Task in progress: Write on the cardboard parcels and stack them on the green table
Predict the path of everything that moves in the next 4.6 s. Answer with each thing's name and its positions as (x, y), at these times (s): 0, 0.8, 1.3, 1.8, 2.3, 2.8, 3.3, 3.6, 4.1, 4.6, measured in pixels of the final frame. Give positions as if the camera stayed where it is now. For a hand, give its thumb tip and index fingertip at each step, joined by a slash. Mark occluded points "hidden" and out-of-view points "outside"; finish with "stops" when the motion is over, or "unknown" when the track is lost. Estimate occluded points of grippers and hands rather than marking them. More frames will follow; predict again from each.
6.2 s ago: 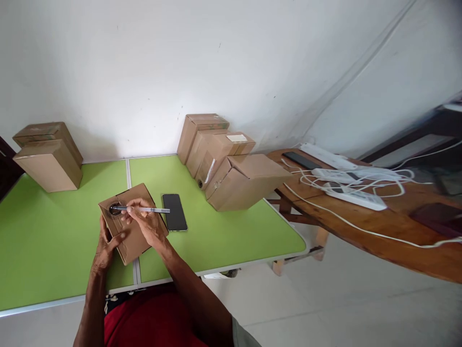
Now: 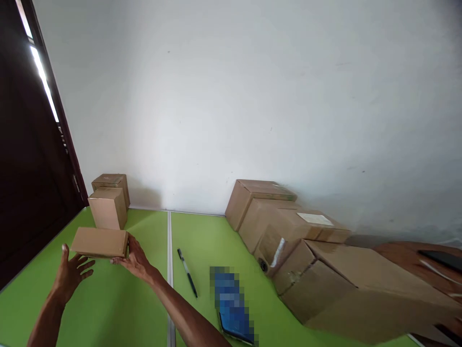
flat cardboard box with circled hole: (101, 242) (102, 214) hidden hidden hidden (109, 215) stops
cardboard box with torn corner: (361, 289) (361, 289) (361, 289) (351, 274) (378, 281) (217, 248) (184, 240) (185, 248) (165, 256) (156, 267)
right hand: (110, 263)/(120, 233) (111, 237)/(115, 225) (444, 274)/outside outside/(383, 301) outside/(371, 283) (263, 260)/(228, 248) (222, 256)/(197, 246) (246, 263)/(205, 239) (183, 286)/(189, 251) (170, 290)/(180, 309)

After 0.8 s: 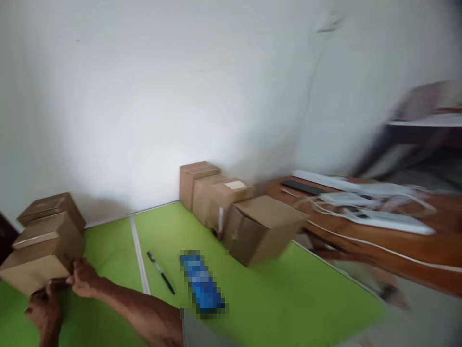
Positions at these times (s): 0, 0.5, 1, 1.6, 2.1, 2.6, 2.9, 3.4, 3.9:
cardboard box with torn corner: (263, 229) (263, 229) (264, 227) (278, 228) (177, 255) (145, 261) (148, 272) (129, 293) (122, 312)
right hand: (66, 286)/(69, 266) (304, 211)/(311, 195) (324, 239)/(282, 236) (325, 247)/(274, 227) (216, 248)/(188, 245) (184, 261)/(162, 256) (205, 262)/(167, 246) (156, 324)/(156, 267) (144, 334)/(162, 345)

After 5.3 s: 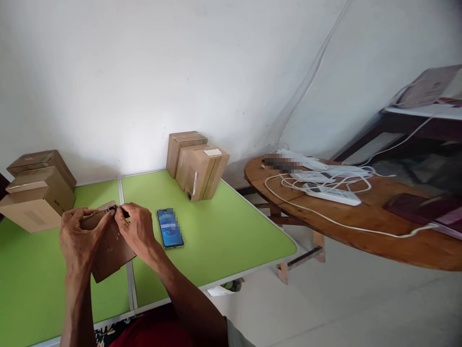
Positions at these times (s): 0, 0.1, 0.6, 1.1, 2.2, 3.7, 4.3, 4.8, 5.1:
black and white marker pen: hidden hidden hidden (137, 216) (141, 212) (144, 230) (145, 234) stops
smartphone: (170, 227) (170, 227) (170, 227) (170, 227) (170, 227) (170, 227) (167, 226) (169, 219) (137, 227)
left hand: (108, 211)/(98, 213) (108, 210)/(98, 213) (109, 209)/(101, 206) (107, 210)/(101, 207) (101, 218)/(102, 209) (105, 216)/(101, 208) (105, 214)/(100, 208) (112, 217)/(105, 208) (110, 215)/(104, 206)
right hand: (116, 207)/(118, 221) (117, 207)/(116, 214) (119, 202)/(114, 198) (137, 226)/(136, 227) (119, 213)/(115, 212) (147, 237)/(150, 234) (161, 237)/(171, 227) (170, 228)/(161, 223) (137, 245)/(125, 231)

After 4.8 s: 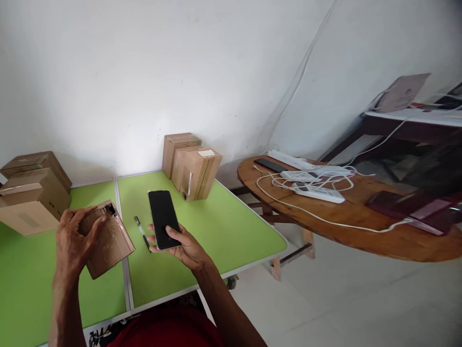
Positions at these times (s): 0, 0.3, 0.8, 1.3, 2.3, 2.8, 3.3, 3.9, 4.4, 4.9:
smartphone: (165, 219) (132, 226) (118, 237) (139, 232) (162, 229) stops
cardboard box with torn corner: (106, 241) (101, 243) (95, 251) (104, 245) (110, 244) (107, 253) (70, 250) (10, 265) (19, 233) hidden
left hand: (108, 218)/(101, 209) (106, 216)/(100, 207) (96, 222)/(95, 220) (103, 220)/(98, 211) (104, 224)/(101, 216) (74, 241)/(91, 231) (54, 263)/(15, 247) (66, 268)/outside (61, 235)/(16, 258) (130, 210)/(87, 208)
right hand: (165, 228)/(157, 224) (132, 244)/(121, 231) (118, 262)/(109, 240) (142, 248)/(128, 237) (167, 230)/(171, 231) (109, 235)/(110, 241) (86, 249)/(82, 228) (54, 260)/(51, 242) (115, 246)/(114, 249) (229, 164)/(229, 165)

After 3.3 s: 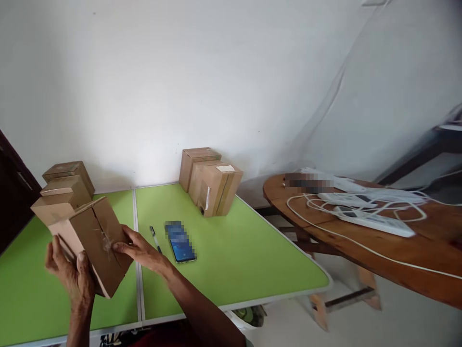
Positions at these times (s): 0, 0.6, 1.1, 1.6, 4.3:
cardboard box with torn corner: (94, 246) (44, 251) (54, 226) hidden (61, 225)
taped cardboard box with white label: (217, 188) (217, 188) (217, 188) (217, 188) (129, 246)
left hand: (82, 254)/(53, 237) (87, 264)/(26, 277) (85, 233)/(48, 249) (147, 216)/(109, 211) (103, 248)/(114, 232)
right hand: (109, 246)/(106, 228) (78, 254)/(76, 238) (132, 250)/(130, 253) (254, 178)/(254, 179) (135, 273)/(148, 219)

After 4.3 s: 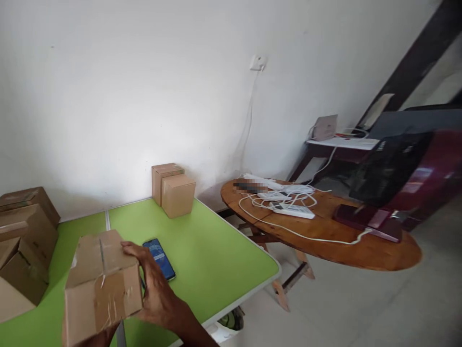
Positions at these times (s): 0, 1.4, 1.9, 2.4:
taped cardboard box with white label: (103, 287) (95, 258) (123, 286) (137, 270)
left hand: (70, 297)/(85, 272) (114, 286)/(70, 280) (126, 291)/(134, 274) (90, 291)/(89, 284)
right hand: (111, 323)/(122, 250) (112, 296)/(139, 238) (145, 267)/(127, 246) (155, 236)/(148, 240)

